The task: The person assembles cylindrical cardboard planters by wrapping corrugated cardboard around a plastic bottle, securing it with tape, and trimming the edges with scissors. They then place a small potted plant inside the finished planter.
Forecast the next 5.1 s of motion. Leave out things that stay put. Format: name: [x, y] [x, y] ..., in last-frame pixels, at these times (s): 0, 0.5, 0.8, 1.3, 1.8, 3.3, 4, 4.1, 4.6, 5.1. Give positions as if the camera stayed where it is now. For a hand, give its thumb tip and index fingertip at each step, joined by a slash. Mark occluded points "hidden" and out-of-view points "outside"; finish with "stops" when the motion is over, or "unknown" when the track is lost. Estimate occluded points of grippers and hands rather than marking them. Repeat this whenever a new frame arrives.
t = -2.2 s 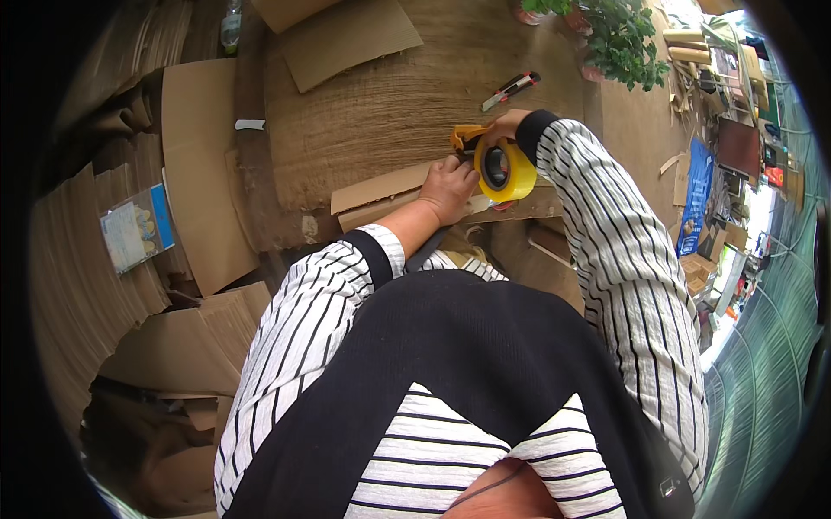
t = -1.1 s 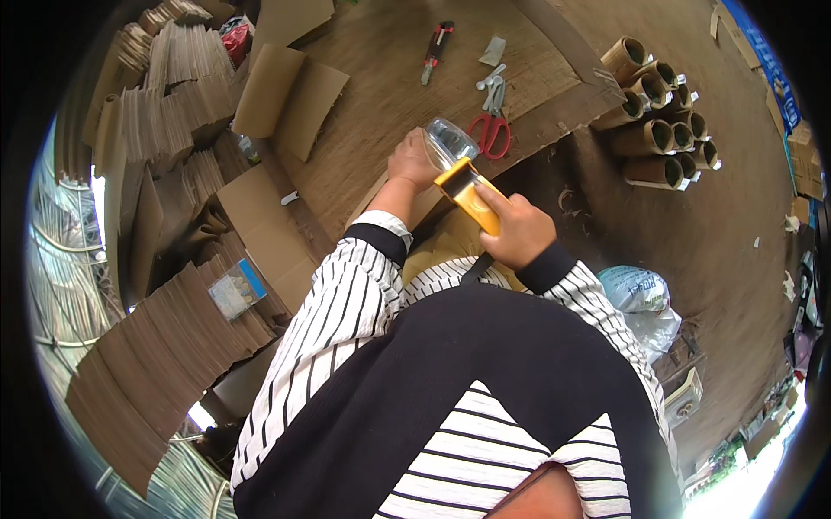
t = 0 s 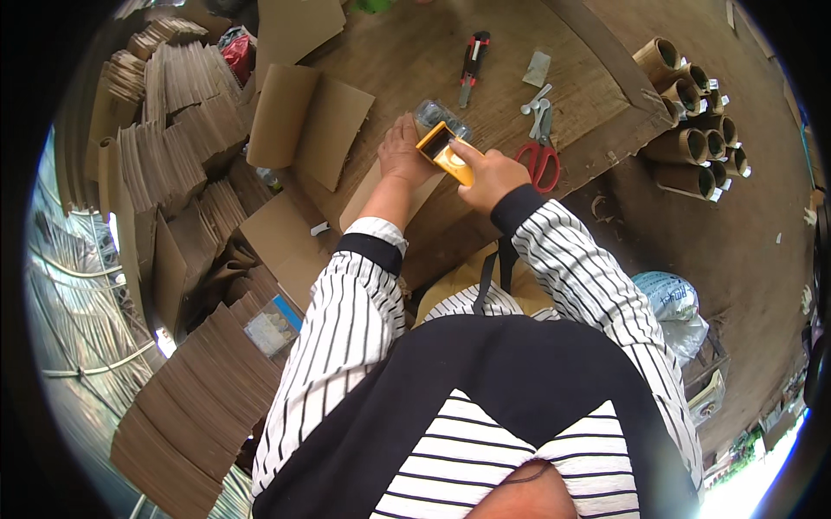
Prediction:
rolled corrugated cardboard tube: [406, 179] [403, 165] [402, 170] [393, 195] [405, 186] [431, 224] [406, 198] [398, 191] [361, 173] [361, 160]
yellow tape dispenser: [449, 154] [488, 179] [473, 167] [430, 173] [496, 206] [499, 227] [496, 222] [473, 200] [408, 157] [422, 145]
left hand: [442, 161]/[406, 112] [419, 152]/[401, 108] [416, 148]/[413, 116] [424, 177]/[390, 133] [424, 175]/[396, 126] [440, 192]/[452, 162] [427, 189]/[404, 136] [407, 176]/[394, 131] [396, 161]/[359, 118] [368, 142]/[357, 103]
right hand: [467, 186]/[456, 145] [501, 202]/[492, 168] [486, 186]/[475, 155] [448, 202]/[436, 164] [516, 234]/[501, 195] [517, 255]/[506, 217] [513, 252]/[502, 215] [492, 226]/[478, 192] [430, 185]/[414, 146] [435, 158]/[425, 136]

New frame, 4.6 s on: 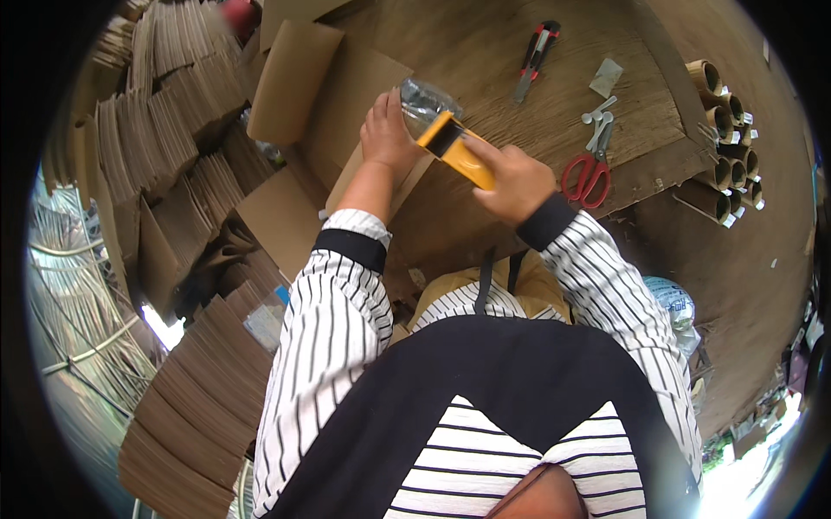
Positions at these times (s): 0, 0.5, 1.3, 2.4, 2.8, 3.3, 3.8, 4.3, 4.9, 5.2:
rolled corrugated cardboard tube: [390, 156] [388, 140] [429, 194] [418, 188] [422, 212] [426, 210] [423, 216] [418, 207] [404, 161] [405, 161]
yellow tape dispenser: [458, 152] [466, 134] [476, 179] [556, 221] [505, 179] [609, 158] [456, 196] [524, 164] [533, 195] [549, 265]
left hand: [431, 147]/[393, 92] [401, 120]/[388, 72] [462, 190]/[434, 123] [477, 197]/[467, 130] [469, 229]/[436, 175] [469, 214]/[433, 163] [460, 215]/[419, 175] [472, 212]/[455, 168] [453, 162]/[438, 105] [452, 158]/[441, 102]
right hand: [479, 188]/[469, 140] [480, 153]/[470, 124] [484, 210]/[478, 168] [565, 241]/[570, 191] [536, 194]/[509, 160] [635, 164]/[609, 151] [480, 198]/[472, 189] [556, 167]/[520, 155] [539, 186]/[530, 160] [553, 263]/[545, 231]

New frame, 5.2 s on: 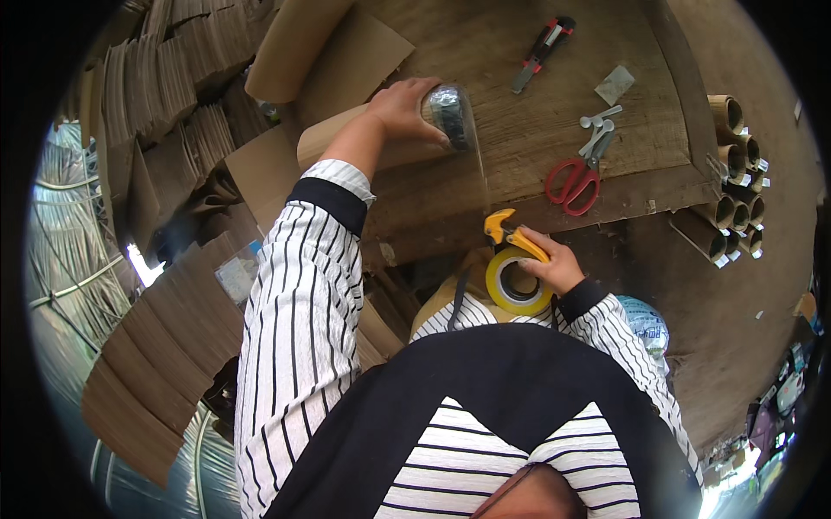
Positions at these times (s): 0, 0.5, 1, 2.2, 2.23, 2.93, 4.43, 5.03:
rolled corrugated cardboard tube: [390, 134] [392, 189] [407, 216] [409, 183] [409, 180] [394, 147] [466, 246] [450, 269]
yellow tape dispenser: [518, 263] [501, 250] [444, 210] [526, 305] [518, 300] [525, 277] [610, 224] [561, 240]
left hand: [437, 138]/[437, 80] [456, 199]/[430, 145] [463, 245]/[416, 195] [458, 184]/[453, 131] [459, 182]/[455, 130] [395, 166]/[380, 133] [409, 196]/[419, 177] [432, 243]/[459, 219]
right hand: [522, 262]/[521, 228] [512, 258]/[494, 227] [461, 204]/[447, 200] [533, 308]/[529, 274] [518, 296]/[512, 263] [525, 285]/[535, 246] [622, 257]/[662, 204] [591, 274]/[585, 194]

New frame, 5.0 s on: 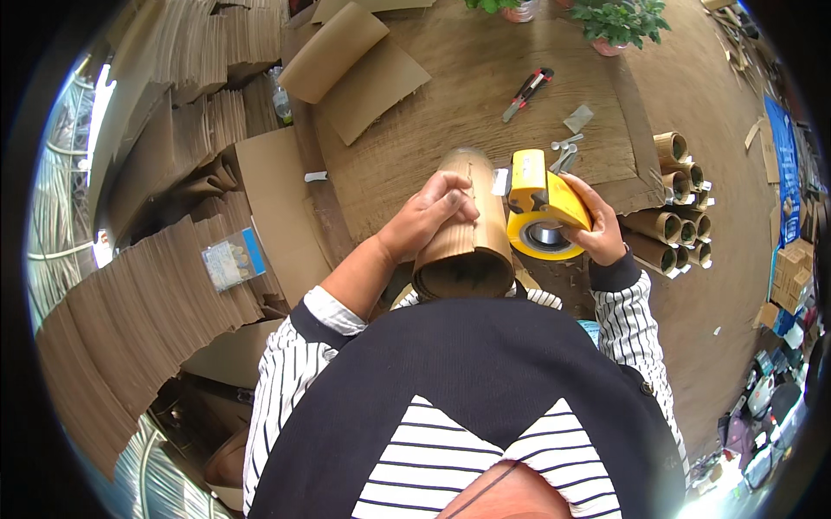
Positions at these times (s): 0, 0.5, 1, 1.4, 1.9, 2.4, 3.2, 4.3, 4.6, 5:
rolled corrugated cardboard tube: [465, 227] [470, 225] [465, 227] [449, 237] [442, 231] [404, 234] [378, 238] [335, 218] [331, 163] [328, 174]
yellow tape dispenser: [545, 210] [545, 220] [535, 234] [496, 222] [539, 238] [446, 236] [366, 238] [527, 200] [557, 203] [613, 175]
left hand: [459, 196]/[473, 190] [422, 185]/[418, 164] [447, 247]/[455, 245] [416, 265]/[423, 231] [425, 268]/[429, 256] [380, 275]/[364, 246] [359, 275]/[340, 249] [314, 233]/[303, 217] [300, 174]/[300, 167] [289, 179]/[292, 177]
right hand: [569, 234]/[561, 176] [571, 248]/[552, 198] [551, 238]/[528, 200] [507, 218]/[478, 185] [561, 246]/[533, 208] [462, 225]/[437, 194] [385, 220]/[361, 209] [538, 196]/[545, 160] [569, 200]/[579, 184] [619, 176]/[629, 169]

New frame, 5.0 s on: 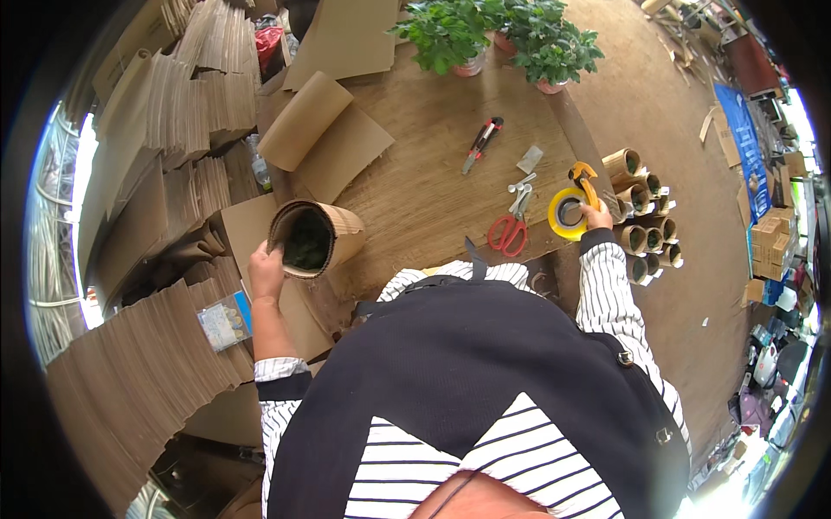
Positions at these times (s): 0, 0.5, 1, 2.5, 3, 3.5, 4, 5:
rolled corrugated cardboard tube: [314, 236] [394, 225] [398, 201] [450, 216] [452, 230] [447, 225] [438, 218] [440, 214]
red-handled scissors: [512, 227] [512, 227] [513, 224] [505, 233] [512, 223] [509, 216] [504, 206] [504, 199]
left hand: [279, 241]/[281, 240] [355, 242]/[354, 241] [348, 258]/[354, 251] [416, 207]/[422, 172] [446, 216]/[457, 184] [419, 214]/[423, 194] [410, 206]/[409, 183] [406, 205]/[404, 182]
right hand: [578, 205]/[588, 195] [532, 227]/[538, 202] [503, 238]/[528, 209] [515, 235]/[511, 209] [518, 230]/[519, 206] [514, 224]/[522, 208] [510, 213]/[516, 197] [513, 204]/[516, 190]

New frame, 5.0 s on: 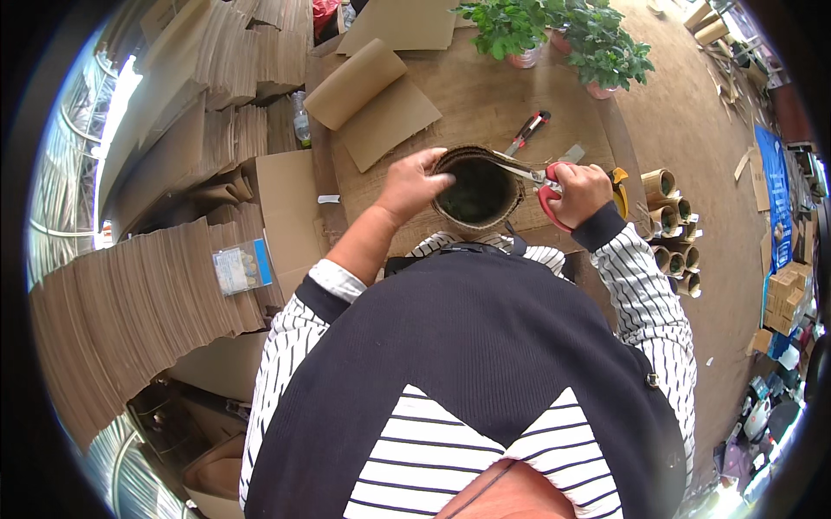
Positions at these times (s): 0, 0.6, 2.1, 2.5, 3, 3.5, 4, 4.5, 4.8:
red-handled scissors: [543, 183] [539, 174] [531, 162] [531, 161] [530, 155] [528, 150] [534, 145] [534, 161] [523, 159]
left hand: [445, 175]/[446, 153] [450, 168]/[453, 152] [458, 168]/[464, 154] [453, 176]/[455, 157] [449, 170]/[454, 152] [456, 154]/[460, 142] [450, 165]/[454, 147] [455, 159]/[456, 148] [451, 169]/[451, 154]
right hand: [549, 191]/[555, 178] [545, 184]/[553, 168] [541, 168]/[545, 152] [542, 167]/[546, 152] [543, 162]/[546, 145] [538, 156]/[542, 141] [542, 155]/[547, 140] [543, 171]/[546, 155] [535, 168]/[538, 151]

